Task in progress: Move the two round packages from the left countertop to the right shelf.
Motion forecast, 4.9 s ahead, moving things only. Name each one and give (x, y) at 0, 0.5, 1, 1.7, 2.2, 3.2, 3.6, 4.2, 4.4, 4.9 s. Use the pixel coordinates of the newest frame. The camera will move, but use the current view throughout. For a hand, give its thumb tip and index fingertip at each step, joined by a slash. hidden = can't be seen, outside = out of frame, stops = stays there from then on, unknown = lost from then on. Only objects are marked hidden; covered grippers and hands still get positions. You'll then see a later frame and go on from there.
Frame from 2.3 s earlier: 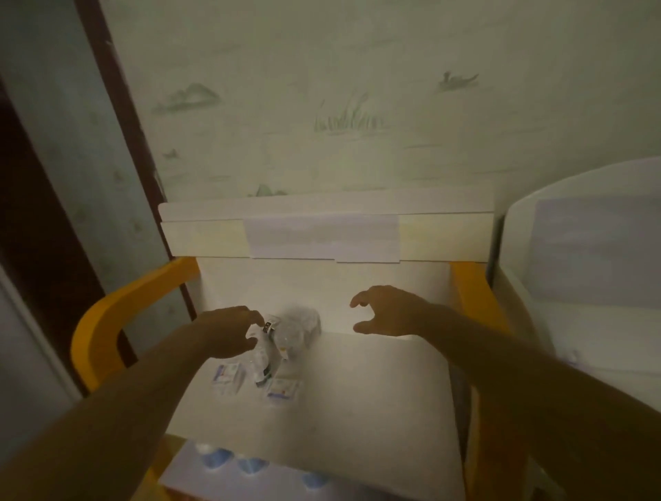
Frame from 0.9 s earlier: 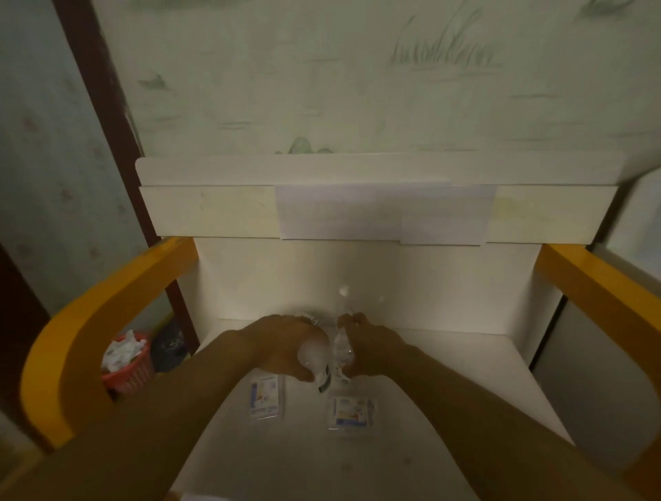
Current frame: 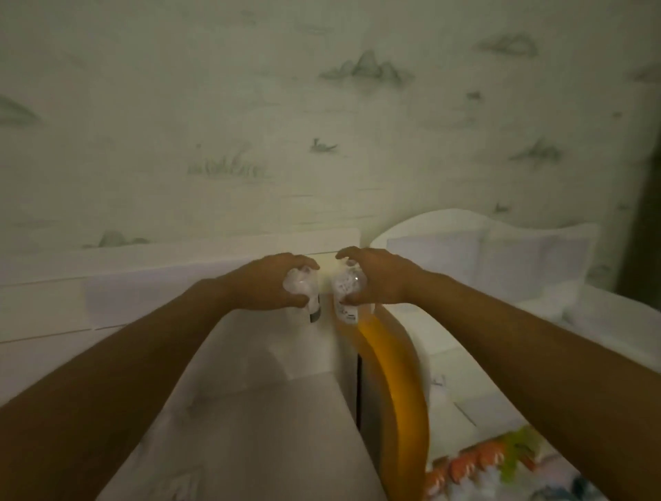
round clear package with dark label edge: (304, 290) (472, 323) (489, 337) (516, 329) (493, 323) (571, 319) (603, 340) stops
round clear shiny package: (350, 290) (538, 330) (558, 333) (570, 332) (516, 346) (511, 349) stops
left hand: (311, 302)/(319, 267) (484, 333)/(481, 296) (498, 346)/(501, 319) (523, 333)/(525, 314) (506, 328)/(500, 305) (586, 325)/(578, 301) (620, 344)/(605, 322) (614, 336)/(608, 311) (602, 319)/(596, 305) (517, 282)/(511, 270)
right hand: (339, 302)/(336, 254) (525, 337)/(508, 290) (553, 341)/(536, 303) (565, 338)/(556, 309) (523, 355)/(506, 327) (608, 320)/(595, 307) (643, 314)/(633, 307) (657, 319)/(647, 310) (647, 309)/(636, 301) (567, 278)/(552, 265)

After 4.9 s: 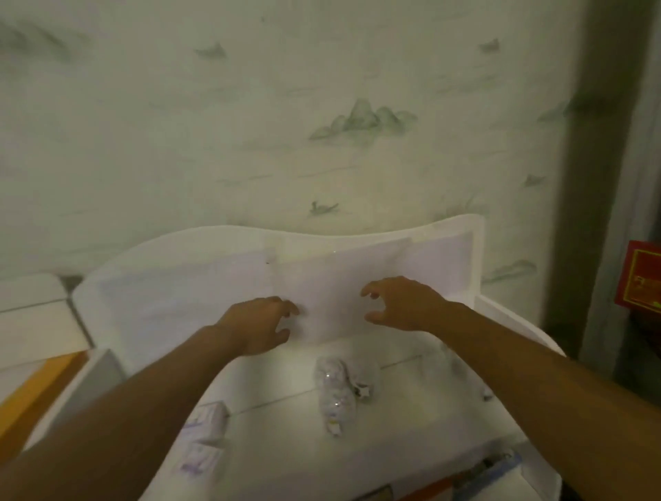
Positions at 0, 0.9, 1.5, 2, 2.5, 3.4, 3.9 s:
left hand: (293, 326)/(301, 305) outside outside outside outside outside outside
right hand: (363, 316)/(361, 292) outside outside outside outside outside outside

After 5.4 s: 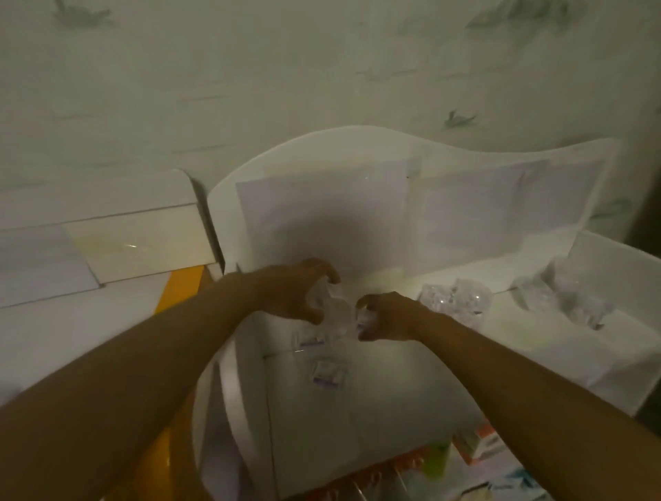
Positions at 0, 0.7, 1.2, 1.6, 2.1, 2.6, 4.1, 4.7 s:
round clear package with white label: (332, 308) (330, 339) (421, 300) (528, 326) (500, 338) (495, 338) stops
square clear box with blue label: (366, 319) (354, 346) (359, 348) stops
left hand: (323, 319)/(338, 277) (336, 356)/(347, 302) (432, 320)/(434, 270) (534, 345)/(539, 292) (510, 348)/(507, 300) (497, 315)/(493, 270) outside outside
right hand: (355, 339)/(356, 306) (351, 363)/(348, 334) (436, 285)/(426, 263) (548, 286)/(537, 266) (567, 292)/(550, 272) (547, 283)/(527, 262) (83, 359)/(95, 312) outside

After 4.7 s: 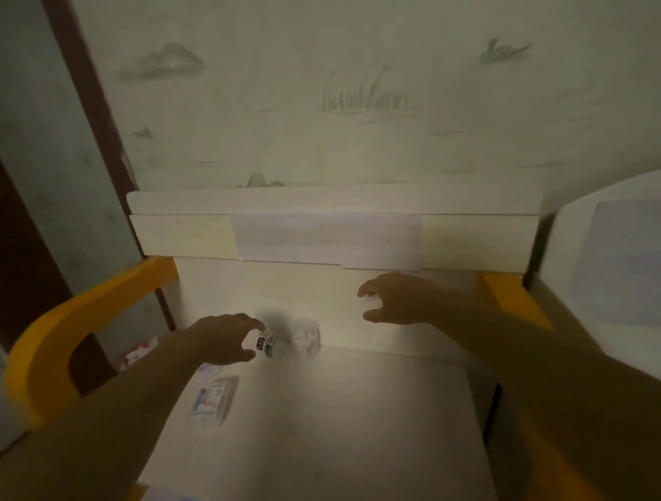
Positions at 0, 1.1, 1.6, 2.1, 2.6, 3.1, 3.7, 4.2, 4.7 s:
round clear package with black and green label: (265, 343) (259, 348) (299, 288) (537, 264) outside outside outside outside outside
round clear plastic-wrapped package: (305, 337) (306, 346) (358, 291) (604, 265) outside outside outside outside outside
left hand: (258, 351)/(267, 321) (262, 363)/(274, 333) (304, 304)/(318, 274) (547, 297)/(554, 258) outside outside outside outside outside
right hand: (361, 313)/(358, 290) (292, 366)/(298, 328) (345, 309)/(350, 268) (595, 297)/(584, 227) outside outside outside outside outside

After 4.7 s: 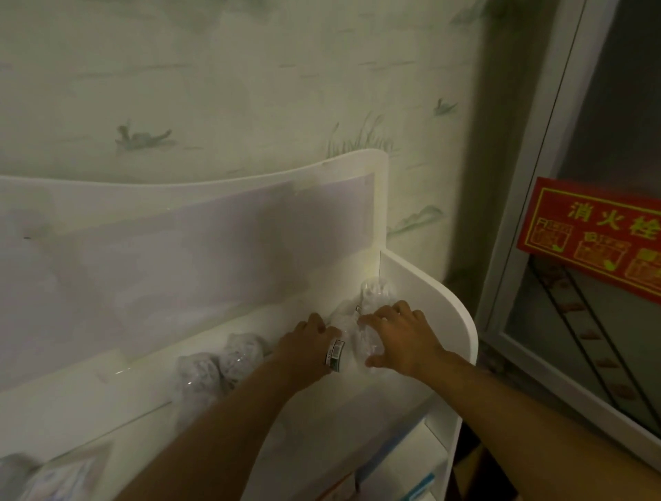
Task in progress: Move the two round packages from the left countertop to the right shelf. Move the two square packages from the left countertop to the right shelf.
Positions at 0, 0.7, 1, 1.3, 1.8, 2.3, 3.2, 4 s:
left hand: (334, 365)/(337, 330) (215, 337)/(227, 307) outside/(32, 330) outside unknown
right hand: (362, 358)/(359, 312) (284, 315)/(284, 288) (111, 337)/(121, 301) outside unknown

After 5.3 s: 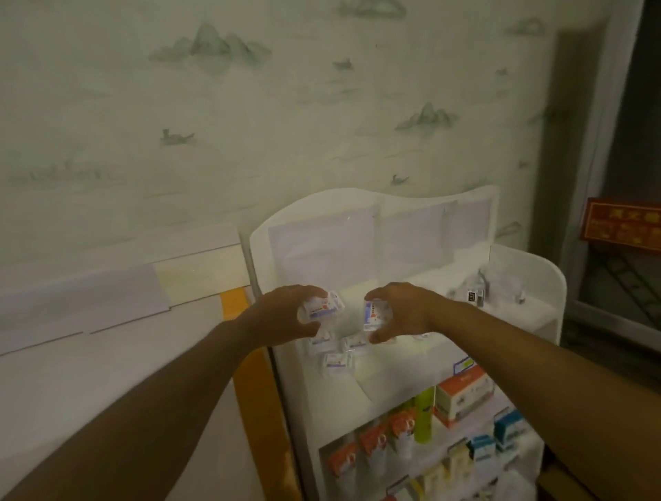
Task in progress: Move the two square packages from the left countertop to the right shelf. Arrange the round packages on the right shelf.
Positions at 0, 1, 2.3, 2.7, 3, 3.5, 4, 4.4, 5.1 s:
square clear box with blue label: (322, 307) (358, 311) (340, 349) (346, 343) (346, 343) hidden hidden hidden hidden
square clear box with blue label: (375, 315) (386, 288) (377, 304) (399, 291) stops
left hand: (321, 326)/(324, 293) (350, 325)/(358, 303) (329, 364)/(331, 330) (353, 321)/(354, 308) (392, 301)/(397, 294) (431, 283)/(440, 277) (458, 287)/(464, 277) (486, 292)/(480, 273) (496, 310)/(479, 277)
right hand: (368, 336)/(365, 294) (380, 320)/(372, 298) (353, 350)/(344, 327) (374, 315)/(364, 300) (409, 298)/(400, 287) (470, 284)/(467, 277) (497, 274)/(494, 265) (499, 272)/(497, 260) (486, 274)/(480, 266)

